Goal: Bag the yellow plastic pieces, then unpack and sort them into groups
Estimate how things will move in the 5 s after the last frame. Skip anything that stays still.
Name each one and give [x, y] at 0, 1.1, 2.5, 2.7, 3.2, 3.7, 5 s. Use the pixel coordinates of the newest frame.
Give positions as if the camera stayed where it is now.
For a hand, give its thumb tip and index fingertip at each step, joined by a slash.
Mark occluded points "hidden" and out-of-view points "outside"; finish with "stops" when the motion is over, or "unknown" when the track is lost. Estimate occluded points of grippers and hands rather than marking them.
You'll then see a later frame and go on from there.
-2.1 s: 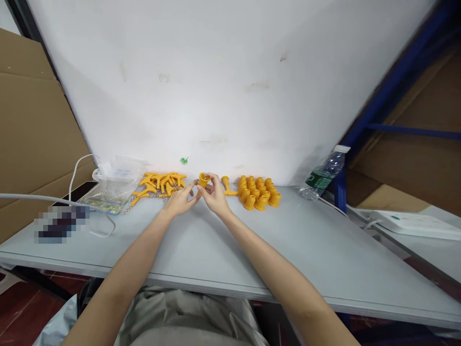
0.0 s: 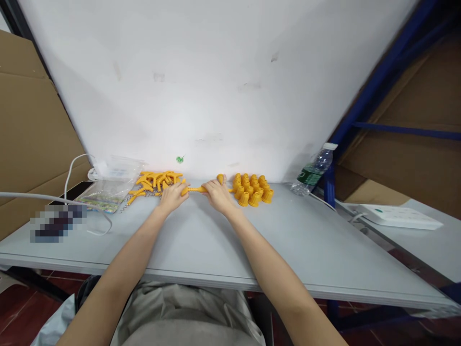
yellow T-handle corkscrew: [190, 190] [184, 187] [170, 185] [172, 185] [172, 186] [174, 185] hidden
yellow plastic corkscrew sheath: [201, 190] [212, 183] [261, 202] stops
yellow T-handle corkscrew with sheath: [221, 180] [221, 180] [221, 180] [221, 180] [221, 180] [216, 186] [200, 191]
left hand: [186, 192]/[189, 185] [181, 190]/[182, 183] [168, 182]/[165, 175] [169, 184]/[165, 176] [177, 190]/[165, 176] [173, 187]/[167, 177] [190, 192]/[191, 180]
right hand: [204, 191]/[201, 190] [212, 186]/[207, 183] [257, 195]/[262, 191] [259, 198]/[260, 192] [235, 183]/[232, 181] [210, 192]/[211, 192] [212, 192]/[206, 193]

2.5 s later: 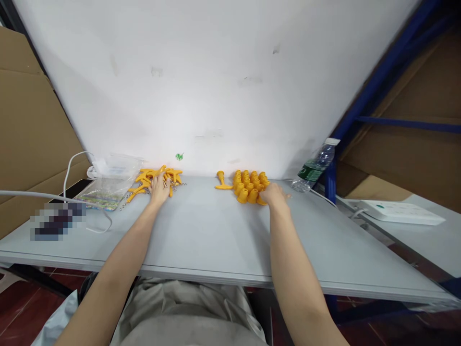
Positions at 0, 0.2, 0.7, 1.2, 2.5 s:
yellow T-handle corkscrew with sheath: [222, 182] [222, 182] [222, 182] [215, 182] [199, 188]
left hand: [167, 179]/[165, 172] [169, 182]/[165, 173] [177, 187]/[164, 174] [173, 184]/[167, 174] [190, 189]/[190, 177]
right hand: [258, 192]/[262, 188] [259, 194]/[261, 188] [235, 179]/[232, 177] [210, 189]/[211, 190] [212, 189]/[206, 190]

